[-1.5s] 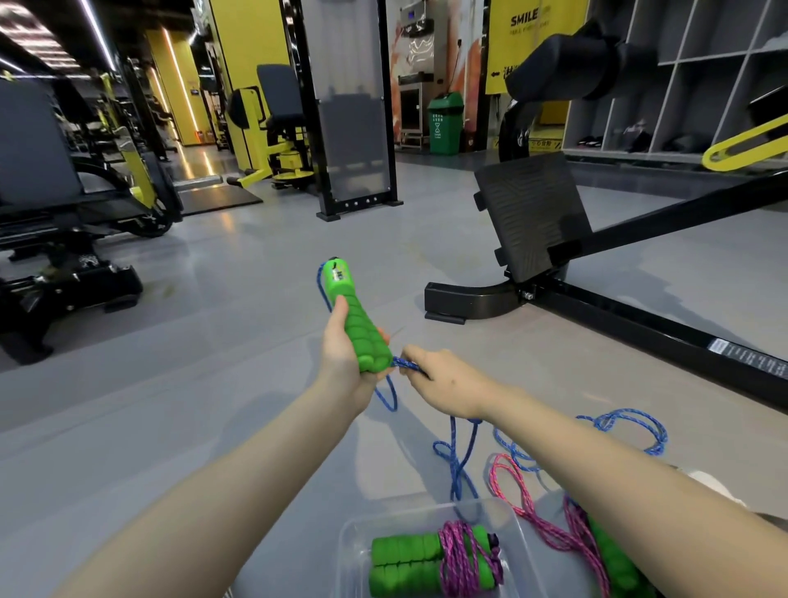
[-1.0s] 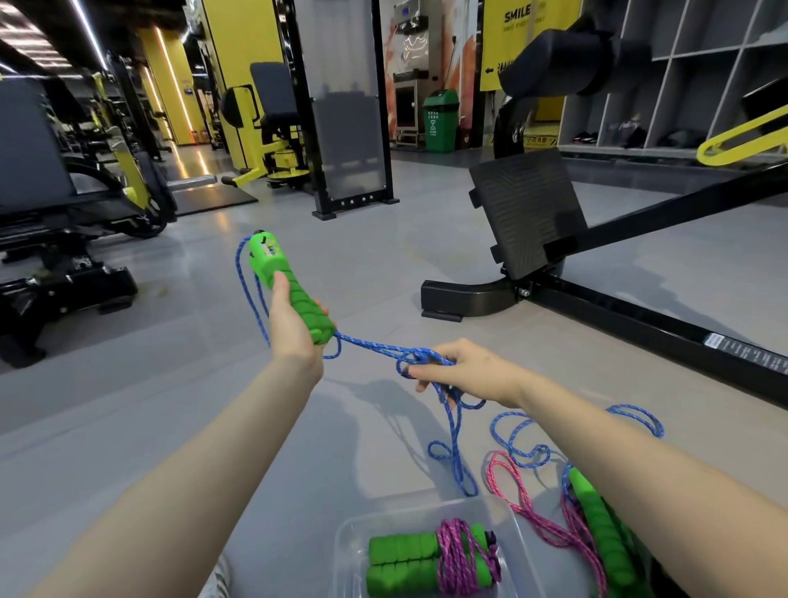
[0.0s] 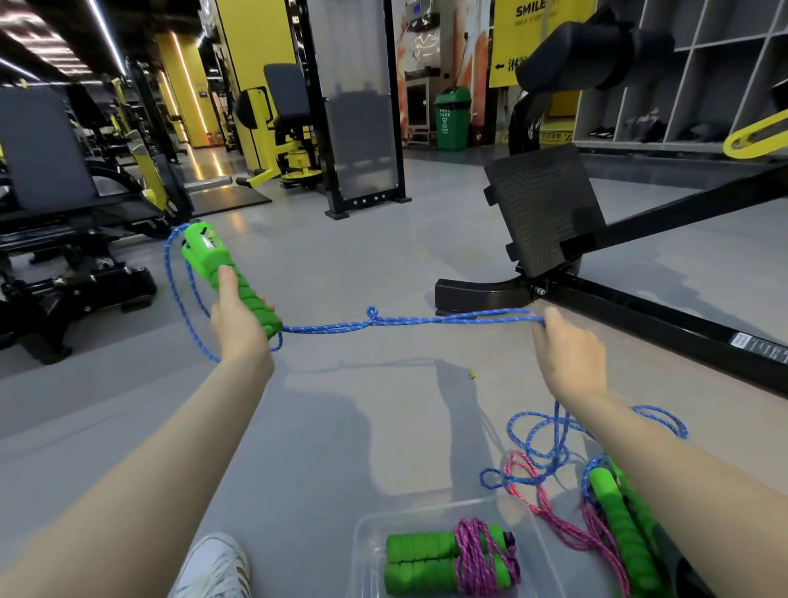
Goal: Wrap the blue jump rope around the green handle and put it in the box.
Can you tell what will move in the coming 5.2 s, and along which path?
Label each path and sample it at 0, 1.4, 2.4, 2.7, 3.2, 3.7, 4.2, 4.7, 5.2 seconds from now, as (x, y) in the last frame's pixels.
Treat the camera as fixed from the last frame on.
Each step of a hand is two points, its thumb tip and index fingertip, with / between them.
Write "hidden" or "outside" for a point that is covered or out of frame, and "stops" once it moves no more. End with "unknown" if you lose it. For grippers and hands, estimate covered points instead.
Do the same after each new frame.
blue jump rope with green counter handles: (232, 281) (325, 258) (396, 347) (394, 318) (399, 368) (426, 359) (379, 318) (431, 374) (369, 323)
left hand: (230, 265)/(251, 285) (312, 240)/(342, 254) (401, 325)/(414, 377) (389, 294)/(420, 342) (414, 361)/(400, 384) (415, 348)/(432, 382) (391, 312)/(388, 335) (421, 373)/(426, 400) (380, 311)/(378, 337)
right hand: (537, 316)/(549, 331) (386, 412)/(402, 435) (430, 353)/(430, 303) (445, 330)/(448, 338) (456, 344)/(452, 356) (468, 324)/(453, 323) (443, 336)/(449, 349) (465, 329)/(437, 317) (463, 340)/(446, 349)

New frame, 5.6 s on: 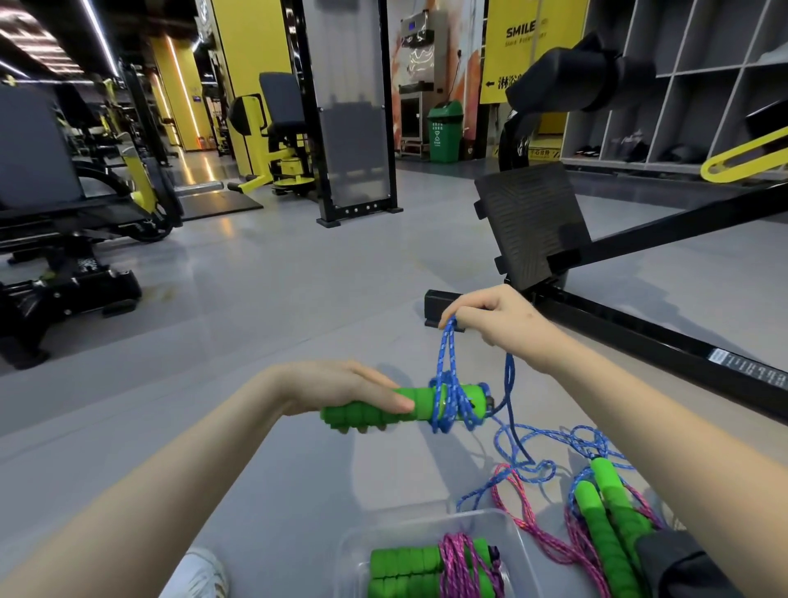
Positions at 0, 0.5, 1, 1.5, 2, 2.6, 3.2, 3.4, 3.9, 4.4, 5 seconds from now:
blue jump rope with green counter handles: (412, 406) (376, 314) (414, 402) (390, 324) (343, 317) (343, 328) (418, 403) (421, 360) (365, 333) (395, 348) (404, 336)
left hand: (414, 408)/(404, 423) (373, 299)/(393, 326) (412, 404)/(412, 416) (389, 309)/(405, 338) (342, 297)/(363, 322) (341, 308)/(358, 338) (413, 393)/(416, 426) (413, 350)/(432, 387) (368, 319)/(377, 343) (413, 336)/(402, 360) (400, 326)/(424, 353)
right hand: (456, 313)/(438, 328) (428, 344)/(430, 356) (420, 326)/(467, 344) (431, 330)/(433, 365) (441, 336)/(448, 358) (472, 379)/(481, 389) (442, 328)/(457, 350) (446, 358)/(469, 364) (434, 333)/(438, 349) (433, 317)/(427, 323) (471, 251)/(460, 255)

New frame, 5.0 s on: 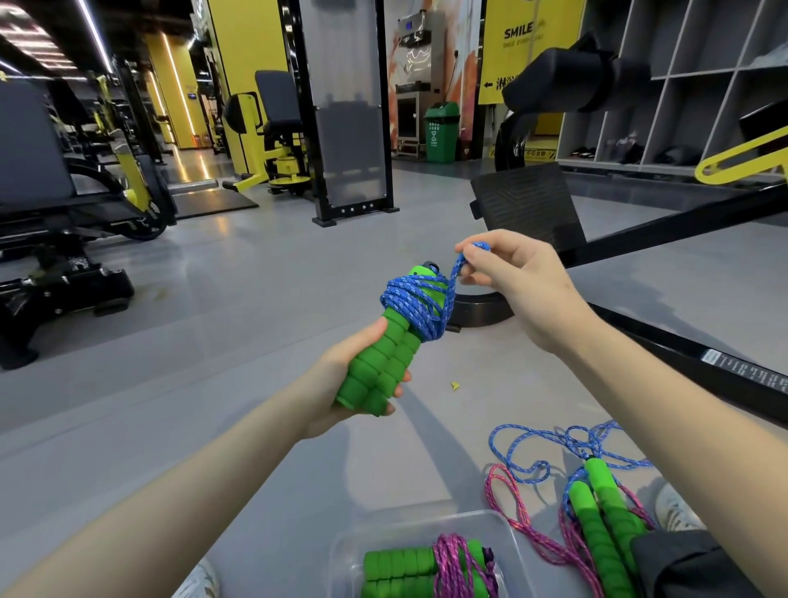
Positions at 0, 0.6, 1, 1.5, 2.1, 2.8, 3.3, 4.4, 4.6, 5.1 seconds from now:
blue jump rope with green counter handles: (396, 337) (413, 316) (421, 333) (407, 309) (409, 312) (417, 328) (417, 333) (433, 462) (441, 530) outside
left hand: (393, 326)/(417, 354) (417, 342)/(406, 322) (429, 338)/(420, 354) (417, 335)/(395, 308) (425, 335)/(393, 306) (417, 377)/(394, 315) (403, 380)/(392, 314) (479, 538)/(456, 475) (400, 497)/(377, 490) outside/(398, 590)
right hand: (464, 251)/(453, 254) (444, 284)/(443, 270) (440, 275)/(443, 265) (447, 284)/(436, 261) (444, 293)/(438, 280) (437, 337)/(435, 302) (433, 336)/(427, 300) (434, 488)/(423, 458) (460, 545)/(433, 496) outside/(416, 588)

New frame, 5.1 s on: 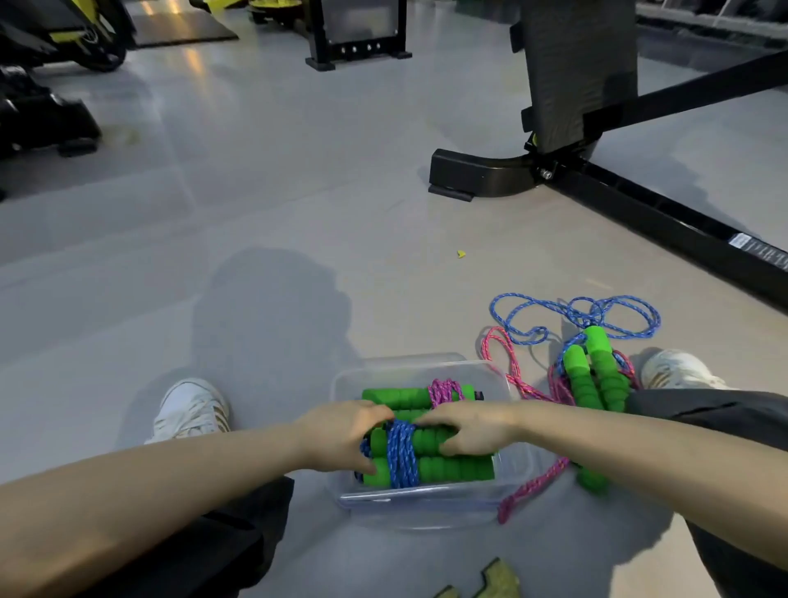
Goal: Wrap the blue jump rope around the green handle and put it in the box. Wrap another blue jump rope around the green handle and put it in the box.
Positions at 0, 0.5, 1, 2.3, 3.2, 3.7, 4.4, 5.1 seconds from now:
blue jump rope with green counter handles: (422, 454) (430, 456) (432, 463) (426, 484) (424, 441) stops
blue jump rope with green handles: (596, 380) (596, 380) (596, 380) (596, 380) (596, 380) (599, 377) (505, 204) (446, 248)
left hand: (377, 464)/(394, 417) (385, 484)/(396, 424) (392, 482)/(387, 441) (405, 467)/(395, 439) (417, 417)/(381, 345) (513, 371)/(513, 331) (494, 196)/(513, 205) (456, 273)/(464, 245)
right hand: (438, 446)/(411, 417) (468, 437)/(450, 427) (467, 449)/(440, 429) (444, 445)/(431, 436) (522, 347)/(518, 340) (562, 408)/(611, 348) (461, 224)/(476, 185) (459, 209)/(476, 168)

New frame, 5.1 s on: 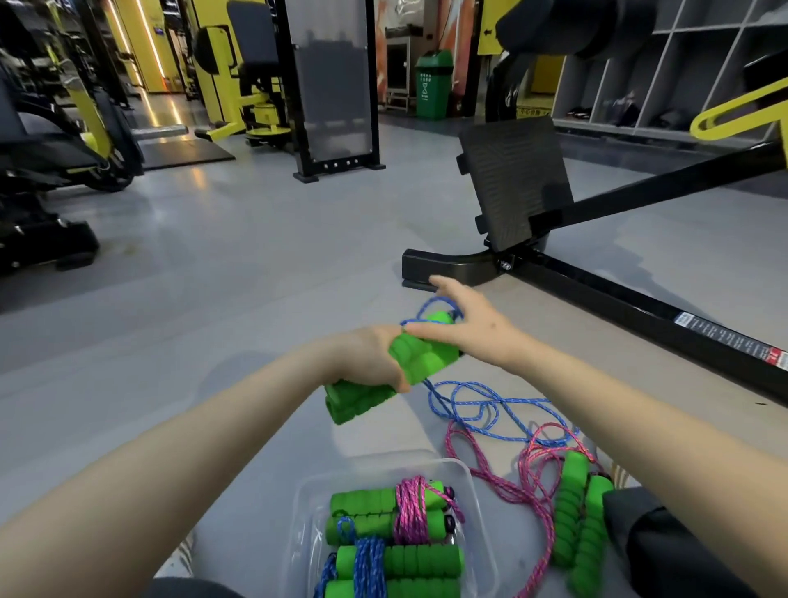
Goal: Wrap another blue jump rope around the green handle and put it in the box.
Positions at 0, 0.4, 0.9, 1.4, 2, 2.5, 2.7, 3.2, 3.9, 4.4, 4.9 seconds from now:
blue jump rope with green handles: (394, 367) (354, 360) (318, 342) (341, 270) (207, 270) (180, 293) (243, 284) (338, 348) (359, 352) (378, 337) (362, 354)
left hand: (411, 384)/(418, 355) (371, 382)/(376, 371) (329, 363)/(336, 357) (363, 258)/(366, 261) (236, 263)/(228, 259) (215, 286)/(211, 280) (273, 280)/(273, 276) (364, 363)/(365, 363) (384, 332)/(393, 378) (376, 293)/(400, 356) (380, 319)/(377, 375)
right hand: (409, 326)/(424, 286) (497, 315)/(497, 304) (426, 364)/(437, 375) (391, 347)/(394, 366) (506, 262)/(502, 263) (519, 223)/(511, 248) (498, 238)/(491, 222) (406, 343)/(400, 243) (399, 341)/(385, 259) (429, 322)/(422, 335) (424, 333)/(417, 339)

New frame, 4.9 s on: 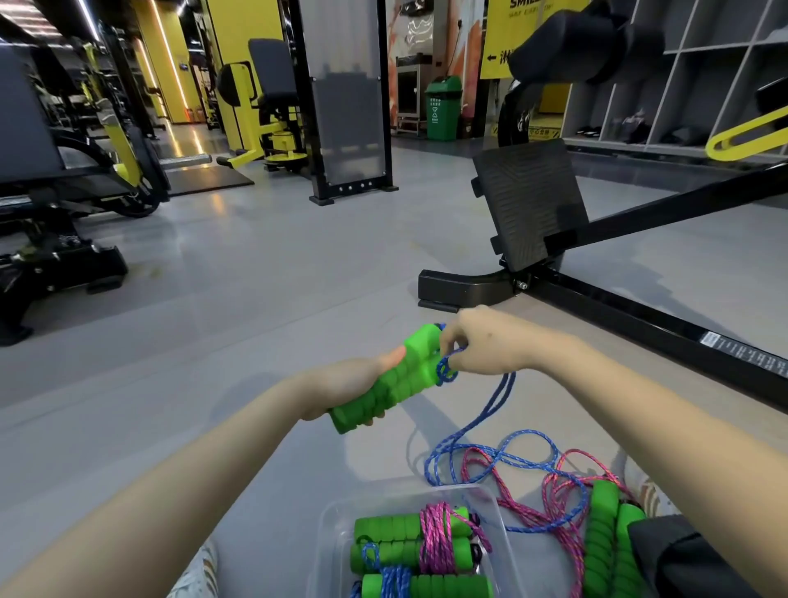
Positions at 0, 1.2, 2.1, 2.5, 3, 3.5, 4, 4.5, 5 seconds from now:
blue jump rope with green handles: (392, 380) (385, 363) (418, 338) (378, 355) (454, 395) (396, 326) (388, 381) (467, 384) (392, 322)
left hand: (405, 344)/(402, 400) (396, 335)/(392, 386) (407, 302)/(433, 357) (384, 329)/(383, 366) (461, 365)/(439, 421) (388, 296)/(407, 340) (401, 362)/(377, 393) (463, 368)/(430, 405) (383, 296)/(409, 335)
right hand: (449, 358)/(442, 364) (445, 331)/(458, 349) (442, 339)/(450, 357) (435, 338)/(455, 359) (467, 312)/(487, 336) (459, 325)/(450, 348) (464, 334)/(492, 340) (473, 317)/(486, 337) (457, 323)/(455, 346)

